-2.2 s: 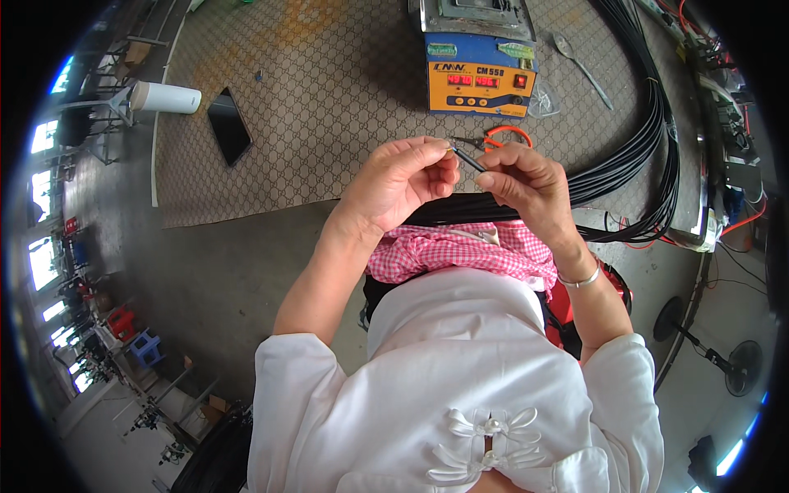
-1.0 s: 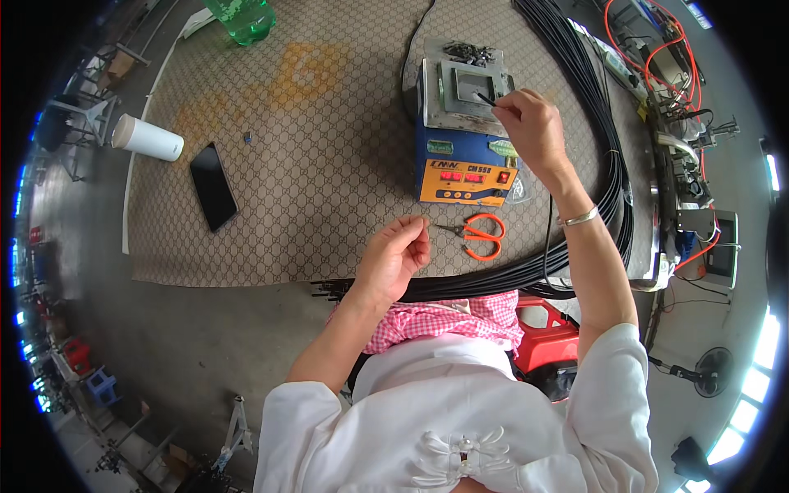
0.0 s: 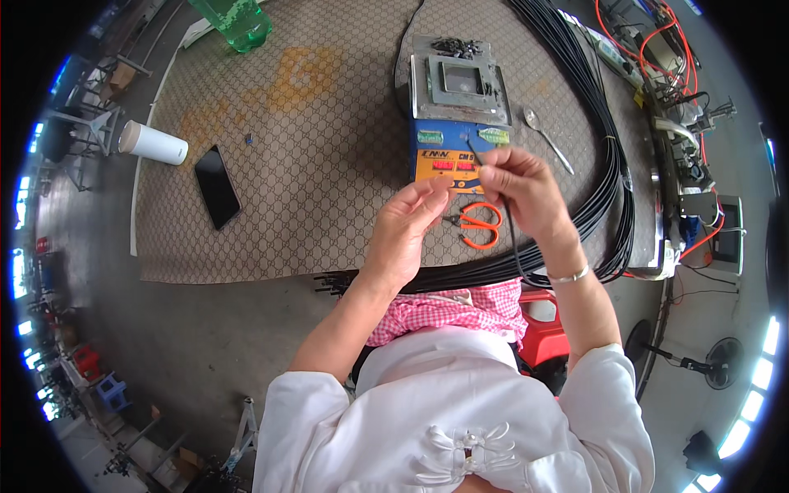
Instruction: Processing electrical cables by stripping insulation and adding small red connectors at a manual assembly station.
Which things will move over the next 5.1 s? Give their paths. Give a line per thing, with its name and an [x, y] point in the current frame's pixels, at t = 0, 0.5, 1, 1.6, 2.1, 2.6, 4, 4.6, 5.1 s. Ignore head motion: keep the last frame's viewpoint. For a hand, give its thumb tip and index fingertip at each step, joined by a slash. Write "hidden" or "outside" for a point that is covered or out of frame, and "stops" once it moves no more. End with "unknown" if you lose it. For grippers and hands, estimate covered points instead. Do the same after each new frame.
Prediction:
black cable: [475, 154] [468, 225] [470, 242] [476, 246] [515, 288] [532, 278] hidden hidden hidden
black cable: hidden hidden hidden hidden hidden hidden hidden [471, 311] [459, 325]
left hand: [441, 189]/[450, 182] [454, 223]/[468, 207] [460, 232]/[467, 217] [467, 240]/[472, 223] [468, 274]/[471, 256] [465, 288]/[468, 280] [470, 308]/[469, 302] [407, 312]/[411, 309] [442, 319]/[448, 318]
right hand: [486, 168]/[484, 162] [475, 233]/[477, 229] [478, 252]/[473, 248] [479, 255]/[477, 249] [522, 299]/[522, 294] [547, 274]/[541, 273] [517, 294]/[522, 278] [508, 318]/[510, 312] [479, 331]/[480, 325]

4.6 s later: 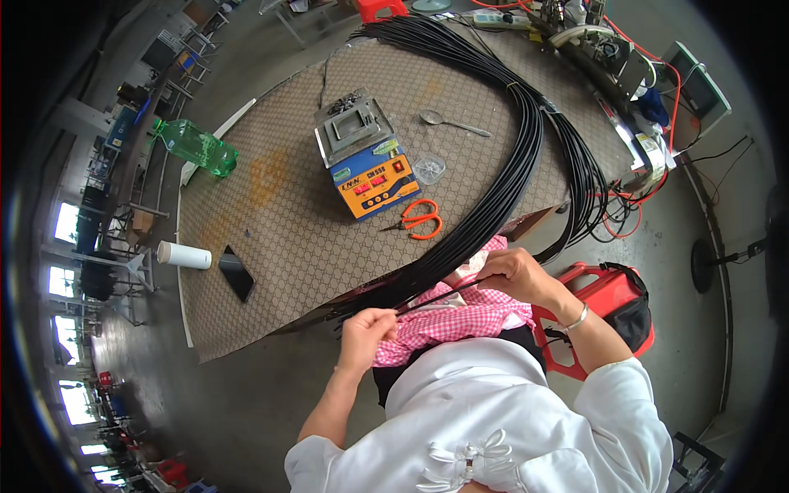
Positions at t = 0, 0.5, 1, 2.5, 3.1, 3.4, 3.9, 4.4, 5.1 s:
black cable: [444, 295] [432, 308] [432, 290] [441, 299] [435, 278] [428, 279] [416, 264] stops
left hand: [389, 315]/[394, 313] [415, 309]/[423, 307] [404, 297]/[404, 290] [425, 290]/[426, 286] [414, 277]/[422, 271] [411, 275]/[415, 269] [400, 266]/[406, 259] [399, 263]/[400, 258] [383, 252]/[397, 259]
right hand: [483, 287]/[482, 280] [452, 307]/[449, 300] [444, 298]/[448, 294] [453, 293]/[452, 303] [451, 276]/[449, 286] [439, 279]/[438, 286] [425, 269]/[430, 272] [423, 266]/[427, 268] [422, 266]/[423, 268]

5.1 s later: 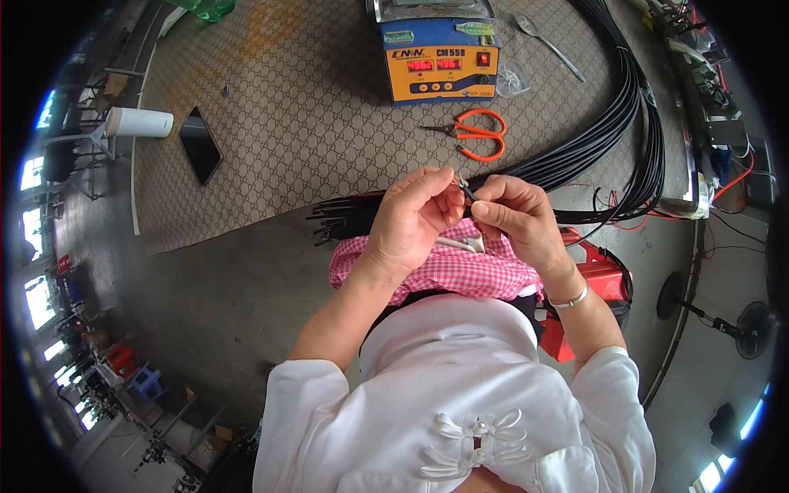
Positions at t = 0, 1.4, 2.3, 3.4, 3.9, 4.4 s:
black cable: [470, 195] [483, 190] [531, 84] [530, 87] [519, 22] outside
left hand: [433, 165]/[450, 182] [451, 169]/[471, 174] [442, 179]/[454, 178] [444, 188]/[454, 186] [440, 186]/[450, 186] [433, 180]/[440, 182]
right hand: [480, 203]/[478, 205] [497, 191]/[481, 198] [547, 89]/[544, 86] [548, 88]/[543, 87] [536, 23]/[535, 21] outside

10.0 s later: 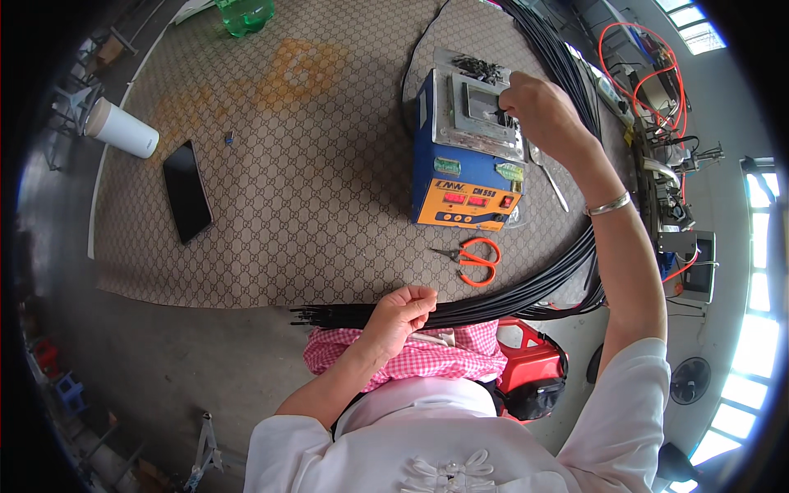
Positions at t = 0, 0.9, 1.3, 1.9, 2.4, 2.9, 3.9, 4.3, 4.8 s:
black cable: [501, 111] [515, 140] [512, 195] [513, 213] [505, 214] [501, 218] [488, 224] [488, 214] [518, 123]
left hand: [432, 299]/[434, 297] [438, 273]/[443, 271] [478, 206]/[492, 203] [489, 199]/[506, 210] [479, 199]/[497, 210] [478, 189]/[495, 211] [466, 197]/[474, 214] [453, 191]/[468, 208] [438, 240]/[446, 244]
right hand: [518, 103]/[512, 104] [531, 145]/[514, 145] [524, 206]/[515, 199] [518, 220]/[510, 212] [510, 223]/[503, 213] [506, 222]/[500, 214] [498, 231]/[492, 226] [500, 224]/[495, 216] [535, 123]/[533, 121]

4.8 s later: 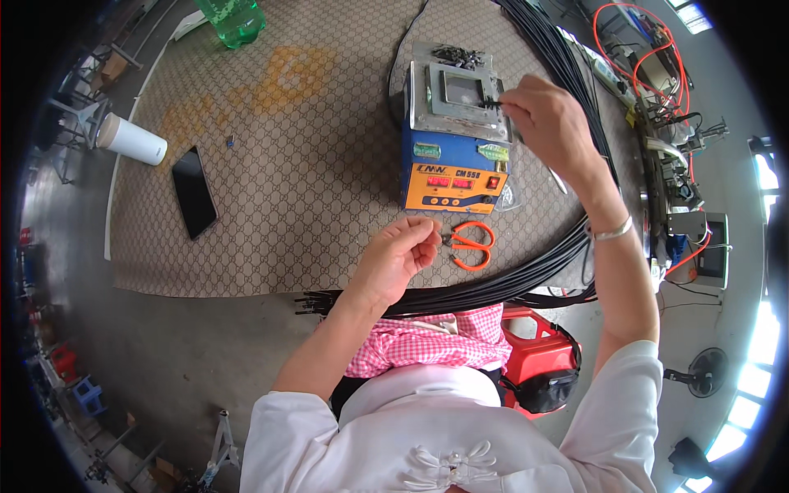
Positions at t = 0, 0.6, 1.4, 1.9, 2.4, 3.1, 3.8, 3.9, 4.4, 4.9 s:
black cable: [496, 104] [479, 96] [489, 91] [482, 96] [480, 139] [484, 103] [477, 103] [479, 103] [490, 157] [462, 217]
left hand: [425, 223]/[434, 228] [415, 231]/[424, 235] [419, 233]/[426, 237] [421, 236]/[427, 238] [435, 208]/[442, 201] [443, 230]/[450, 226] [438, 232]/[443, 228] [438, 232]/[443, 228] [456, 209]/[462, 199] [454, 211]/[464, 199]
right hand: [512, 101]/[511, 100] [495, 89]/[498, 93] [503, 88]/[501, 87] [499, 98]/[493, 96] [490, 153]/[485, 147] [496, 107]/[492, 102] [491, 104]/[488, 99] [492, 106]/[488, 101] [508, 166]/[495, 160] [467, 231]/[469, 218]

